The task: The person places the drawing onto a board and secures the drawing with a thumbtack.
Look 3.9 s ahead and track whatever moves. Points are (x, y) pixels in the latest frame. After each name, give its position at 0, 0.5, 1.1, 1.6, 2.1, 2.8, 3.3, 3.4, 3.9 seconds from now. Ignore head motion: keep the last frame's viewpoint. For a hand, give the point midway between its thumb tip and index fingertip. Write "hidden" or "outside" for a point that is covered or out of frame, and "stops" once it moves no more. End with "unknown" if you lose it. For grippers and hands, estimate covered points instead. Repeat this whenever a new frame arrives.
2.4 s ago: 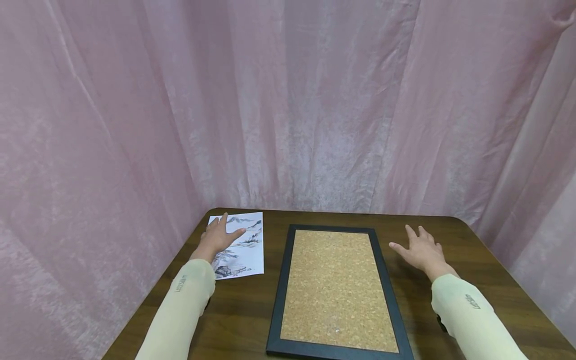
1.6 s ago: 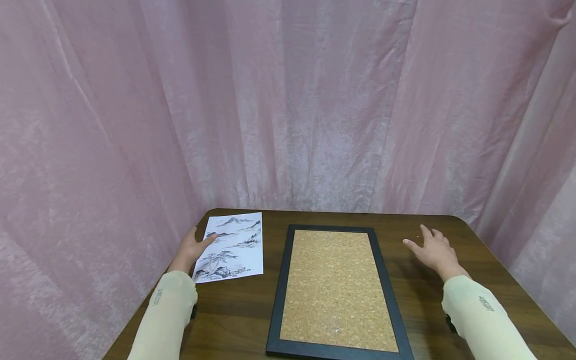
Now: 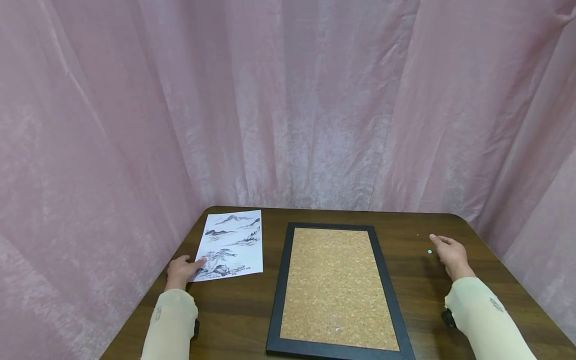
ink landscape drawing on white paper: (230, 244) (230, 244) (230, 244) (230, 244) (230, 244) (231, 243) (235, 240) (236, 236) (247, 222)
left hand: (194, 258) (195, 260) (197, 261) (197, 260) (199, 261) (190, 260) (199, 258) (201, 255) (213, 247)
right hand: (431, 235) (426, 243) (426, 249) stops

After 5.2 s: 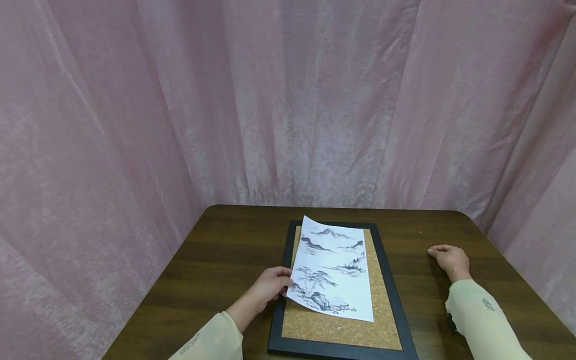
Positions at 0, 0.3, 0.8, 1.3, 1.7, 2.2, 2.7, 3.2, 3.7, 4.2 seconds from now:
small pale green thumbtack: hidden hidden hidden hidden hidden hidden hidden (380, 222) (366, 221) (351, 222)
left hand: (292, 277) (290, 280) (289, 283) (285, 272) (292, 250) (298, 253) unknown
right hand: (427, 250) (423, 247) (419, 240) (419, 241) (419, 239) (410, 229) (391, 222) (377, 219) (362, 219) (347, 222)

